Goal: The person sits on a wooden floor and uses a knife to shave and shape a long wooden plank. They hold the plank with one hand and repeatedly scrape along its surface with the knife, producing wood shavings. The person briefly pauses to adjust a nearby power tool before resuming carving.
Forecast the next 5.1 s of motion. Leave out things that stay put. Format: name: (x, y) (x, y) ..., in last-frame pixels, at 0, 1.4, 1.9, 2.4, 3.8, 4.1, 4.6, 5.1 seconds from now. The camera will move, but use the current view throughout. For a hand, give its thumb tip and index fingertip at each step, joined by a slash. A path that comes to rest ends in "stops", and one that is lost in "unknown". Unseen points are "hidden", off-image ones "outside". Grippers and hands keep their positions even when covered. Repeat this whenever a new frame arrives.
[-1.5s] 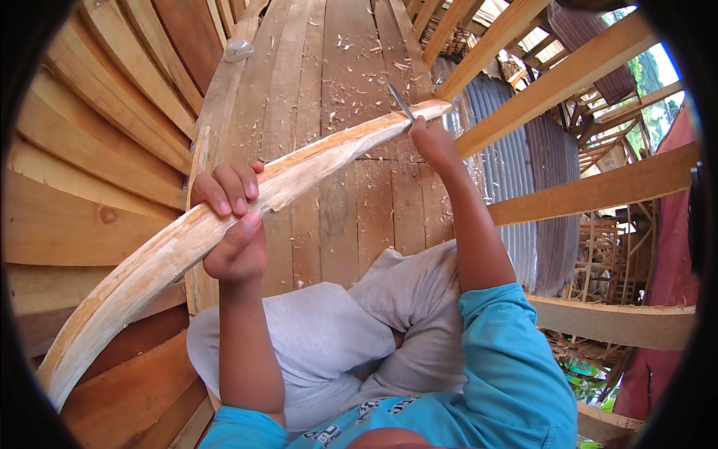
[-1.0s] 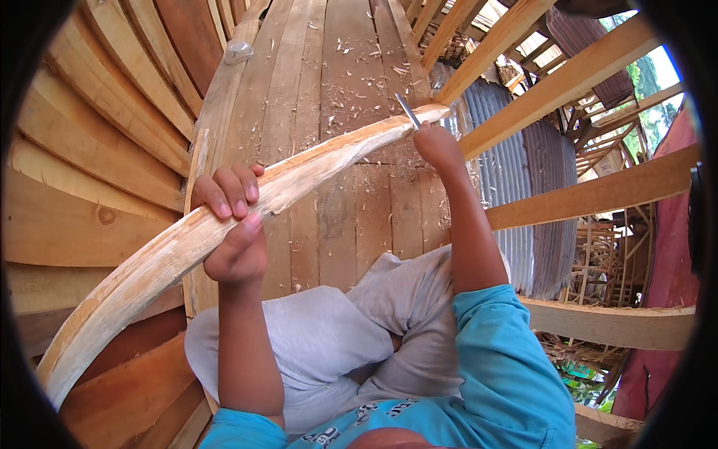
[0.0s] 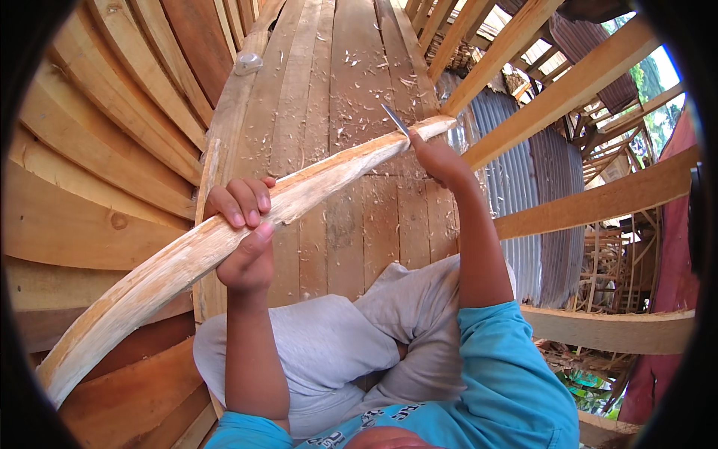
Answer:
long pale wooden plank: (277, 200) (253, 203) (272, 197) (278, 228) (310, 192) (308, 176) (285, 172) (275, 187)
metal-bladed knife: (402, 127) (388, 139) (393, 138) (394, 119) (416, 136) (401, 135) (403, 132) (415, 133)
left hand: (269, 233)/(236, 219) (256, 216)/(221, 188) (248, 192)/(220, 194) (280, 217)/(235, 216) (171, 362)/(136, 318) (157, 328)/(124, 284) (177, 279)/(95, 189) (219, 275)/(149, 182)
right hand: (411, 133)/(427, 160) (396, 149)/(395, 178) (398, 150)/(397, 169) (392, 134)/(389, 162) (400, 138)/(396, 160) (384, 138)/(379, 158) (385, 138)/(376, 153) (398, 136)/(384, 150)

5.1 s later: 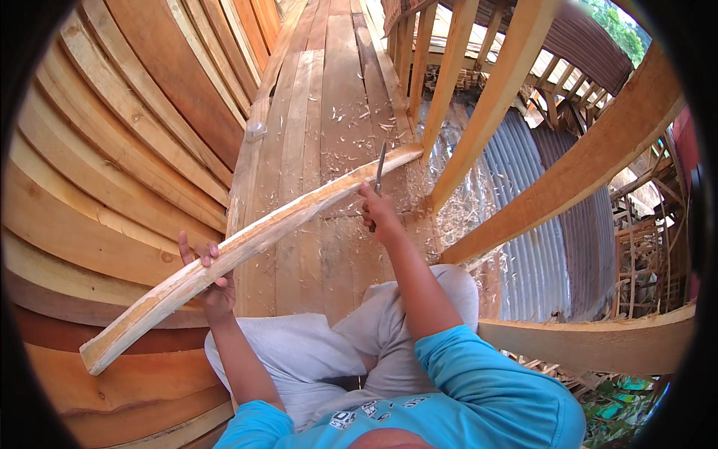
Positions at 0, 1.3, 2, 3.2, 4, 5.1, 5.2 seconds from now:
metal-bladed knife: (379, 177) (344, 194) (328, 200) (353, 189) (331, 197) (308, 207) (299, 217)
left hand: (222, 286)/(185, 236) (227, 273)/(208, 229) (207, 269)/(200, 254) (246, 221)/(283, 215) (223, 226)/(230, 256) stops
right hand: (363, 183)/(357, 195) (349, 210)/(352, 211) (349, 199)/(352, 224) (362, 195)/(366, 217) (348, 195)/(355, 214) (329, 209)/(338, 230) (339, 201)/(347, 221)

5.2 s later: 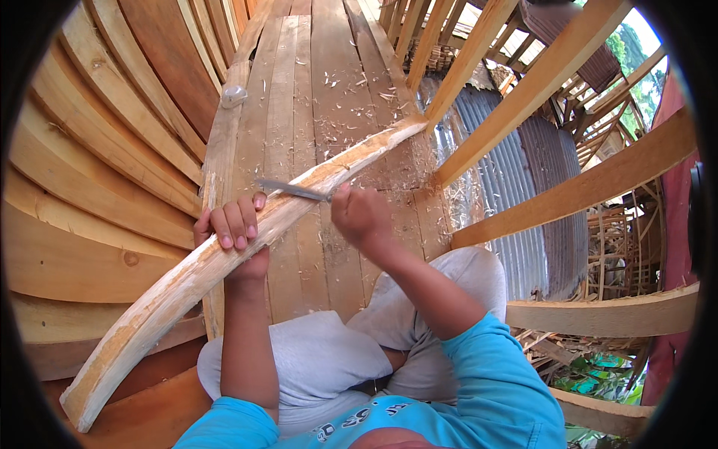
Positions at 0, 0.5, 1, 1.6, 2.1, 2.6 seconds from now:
metal-bladed knife: (305, 193) (365, 154) (364, 153) (344, 166) (333, 178) (359, 165)
right hand: (359, 173)/(364, 199) (388, 160)/(387, 182) (388, 157)/(385, 178) (370, 167)/(373, 182) (366, 174)/(368, 196) (389, 163)/(385, 184)

